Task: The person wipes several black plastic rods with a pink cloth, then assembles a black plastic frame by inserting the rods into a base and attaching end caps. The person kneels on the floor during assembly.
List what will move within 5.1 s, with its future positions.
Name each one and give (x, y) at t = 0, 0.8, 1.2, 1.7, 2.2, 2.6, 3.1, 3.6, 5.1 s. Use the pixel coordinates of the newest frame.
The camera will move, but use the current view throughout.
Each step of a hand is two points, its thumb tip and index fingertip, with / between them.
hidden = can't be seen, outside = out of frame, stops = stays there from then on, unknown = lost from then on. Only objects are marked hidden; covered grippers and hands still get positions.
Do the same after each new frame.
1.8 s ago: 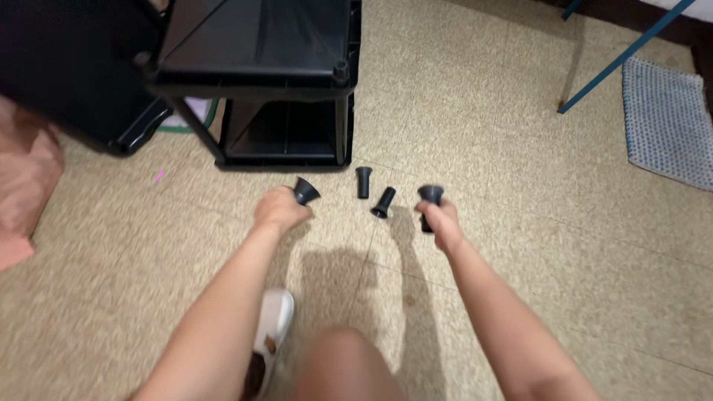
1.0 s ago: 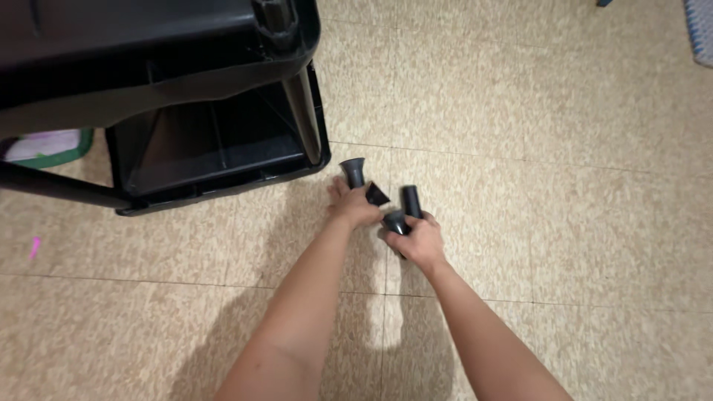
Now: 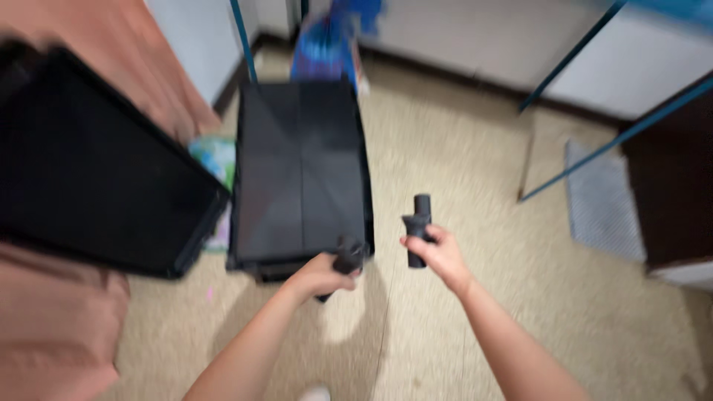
black plastic flared end cap: (340, 271) outside outside outside outside outside outside stops
black plastic flared end cap: (416, 239) outside outside outside outside outside outside stops
black plastic flared end cap: (348, 247) outside outside outside outside outside outside stops
black plastic flared end cap: (422, 208) outside outside outside outside outside outside stops
black plastic two-tier shelf frame: (301, 178) (301, 178) (301, 178) (301, 178) (301, 178) (301, 178) (301, 178) (301, 178) (281, 181)
left hand: (355, 286)/(355, 272) (335, 10)/(324, 19) outside outside outside outside outside (315, 106)/(276, 74) (293, 301)/(275, 270)
right hand: (403, 240)/(408, 241) outside outside outside outside outside outside (427, 96)/(421, 79) (349, 224)/(346, 235)

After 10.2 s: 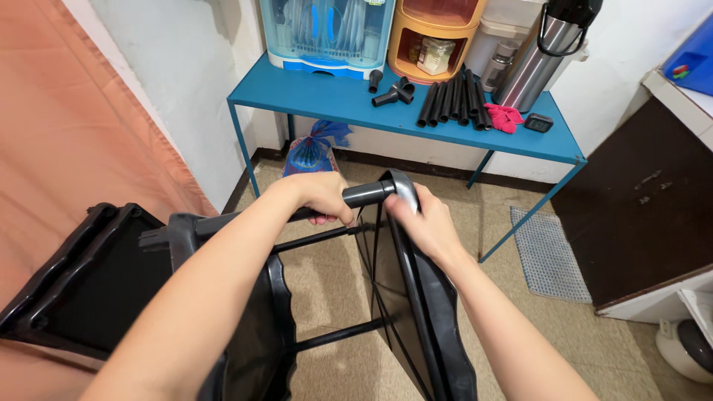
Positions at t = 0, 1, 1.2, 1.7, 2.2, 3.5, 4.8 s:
black plastic two-tier shelf frame: (334, 295) (341, 292) (337, 295) (345, 286) (335, 286) (335, 292) (316, 288)
left hand: (350, 225)/(337, 223) (358, 195)/(361, 184) (354, 217)/(353, 207) (359, 188)/(360, 178) (361, 204)/(361, 173) (347, 208)/(345, 189) (325, 201)/(322, 168)
right hand: (392, 201)/(404, 186) (404, 191)/(408, 186) (400, 191)/(404, 184) (407, 186)/(412, 184) (406, 186)/(411, 186) (409, 185)/(411, 184) (378, 174)/(377, 176)

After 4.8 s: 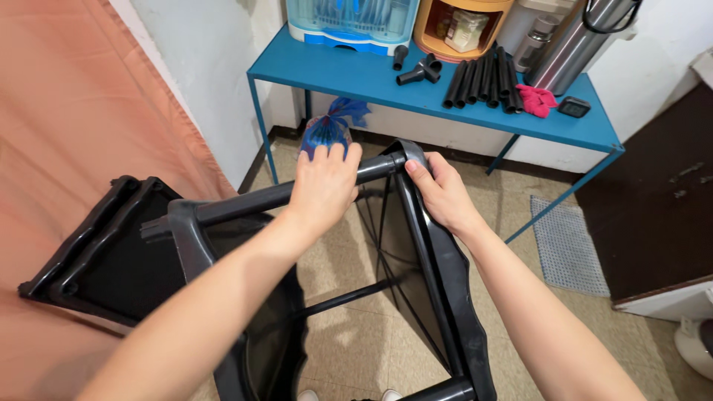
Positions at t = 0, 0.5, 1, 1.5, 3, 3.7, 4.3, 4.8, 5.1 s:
black plastic two-tier shelf frame: (340, 278) (331, 273) (336, 278) (345, 282) (343, 279) (379, 241) (375, 274) (358, 259) (352, 246)
left hand: (350, 188)/(350, 153) (350, 199)/(344, 194) (358, 209)/(353, 200) (344, 182)/(345, 166) (402, 243)/(375, 192) (424, 224)/(408, 220) (393, 165)/(389, 180) (359, 198)/(341, 185) (364, 158)/(353, 140)
right hand: (409, 162)/(407, 163) (408, 162)/(409, 160) (409, 172)/(412, 170) (407, 170)/(416, 170) (398, 163)/(401, 160) (411, 155)/(416, 148) (419, 203)/(434, 210) (404, 161)/(401, 175) (431, 118)/(426, 140)

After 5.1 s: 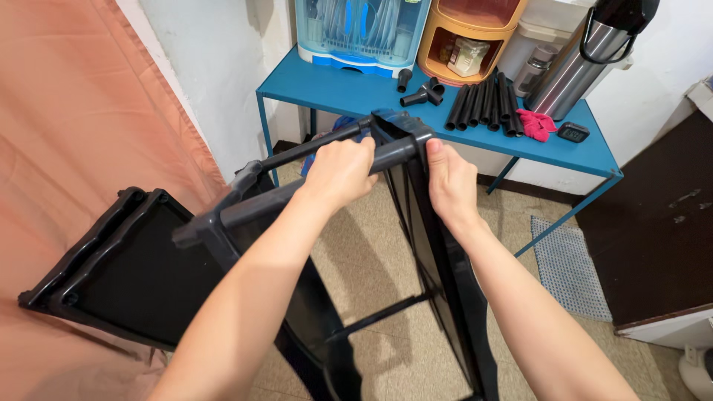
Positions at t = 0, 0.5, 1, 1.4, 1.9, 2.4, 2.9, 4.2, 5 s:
black plastic two-tier shelf frame: (356, 262) (353, 261) (343, 263) (336, 266) (326, 269) (319, 266) (315, 264) (320, 254) (328, 253)
left hand: (371, 178)/(361, 161) (369, 187)/(358, 158) (366, 177)/(358, 155) (357, 182)/(347, 154) (341, 183)/(343, 170) (339, 173)/(335, 155) (339, 177)/(330, 151) (352, 173)/(344, 164) (381, 181)/(372, 173)
right hand: (435, 142)/(430, 162) (411, 150)/(426, 178) (424, 141)/(430, 165) (406, 146)/(416, 173) (411, 151)/(414, 180) (405, 149)/(411, 179) (402, 142)/(405, 172) (407, 140)/(411, 169) (434, 148)/(425, 162)

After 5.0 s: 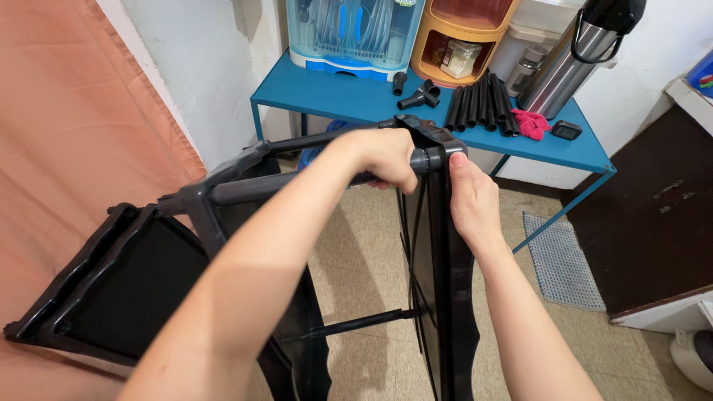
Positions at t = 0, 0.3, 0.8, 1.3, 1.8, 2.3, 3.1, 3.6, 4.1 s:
black plastic two-tier shelf frame: (351, 265) (351, 264) (337, 264) (336, 266) (338, 264) (334, 267) (335, 263) (340, 270) (334, 265)
left hand: (401, 189)/(391, 182) (395, 170)/(393, 146) (377, 167)/(370, 149) (366, 173)/(363, 168) (362, 167)/(352, 150) (360, 175)/(351, 147) (362, 184)/(352, 140) (316, 188)/(312, 183) (300, 174)/(299, 138)
right hand: (458, 155)/(444, 168) (441, 144)/(439, 170) (415, 157)/(428, 184) (420, 161)/(429, 182) (418, 159)/(428, 182) (418, 158)/(427, 182) (423, 155)/(429, 177) (435, 160)/(436, 183) (397, 151)/(408, 174)

